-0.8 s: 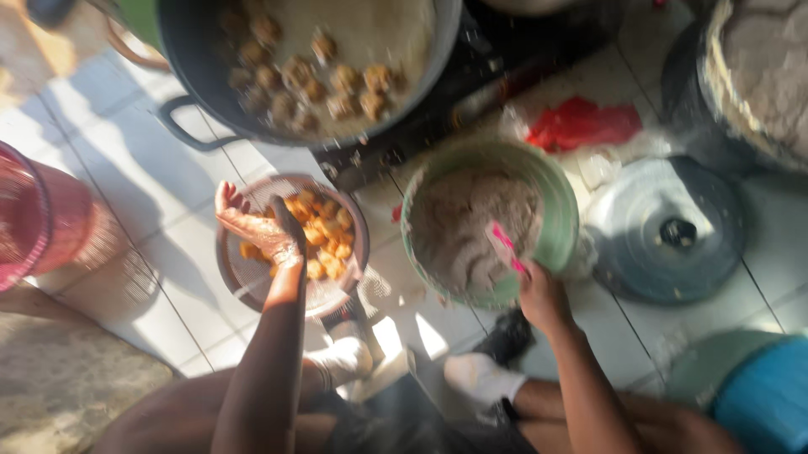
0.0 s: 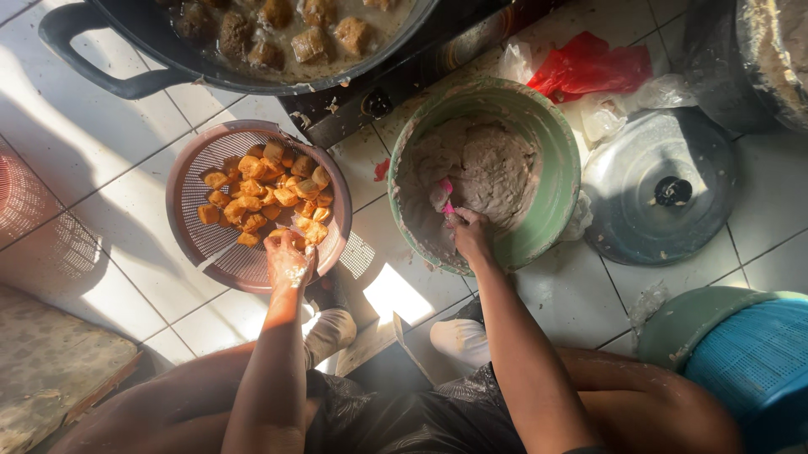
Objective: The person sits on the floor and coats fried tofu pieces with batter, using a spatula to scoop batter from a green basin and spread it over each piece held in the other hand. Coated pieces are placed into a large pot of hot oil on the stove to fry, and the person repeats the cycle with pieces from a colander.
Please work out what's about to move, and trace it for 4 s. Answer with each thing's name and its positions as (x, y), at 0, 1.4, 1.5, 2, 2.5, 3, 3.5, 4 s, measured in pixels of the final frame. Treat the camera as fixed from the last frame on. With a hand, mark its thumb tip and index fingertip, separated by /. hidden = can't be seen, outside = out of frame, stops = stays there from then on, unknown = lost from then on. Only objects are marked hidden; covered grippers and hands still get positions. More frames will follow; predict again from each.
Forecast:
pink spatula: (444, 201) (525, 255) (514, 259) (538, 264) (536, 279) (533, 310) (548, 328) (520, 256)
fried tofu piece: (292, 240) (467, 248) (457, 240) (492, 248) (497, 276) (498, 286) (502, 307) (508, 290)
left hand: (317, 241)/(295, 226) (471, 246)/(465, 255) (464, 236)/(456, 241) (476, 268)/(484, 225) (501, 317)/(497, 251) (512, 316)/(506, 263) (537, 337)/(525, 267) (528, 315)/(524, 253)
right hand: (444, 205)/(440, 203) (529, 284)/(521, 280) (532, 287)/(519, 285) (556, 292)/(555, 277) (557, 312)/(549, 297) (571, 344)/(563, 323) (597, 366)/(594, 343) (541, 292)/(537, 283)

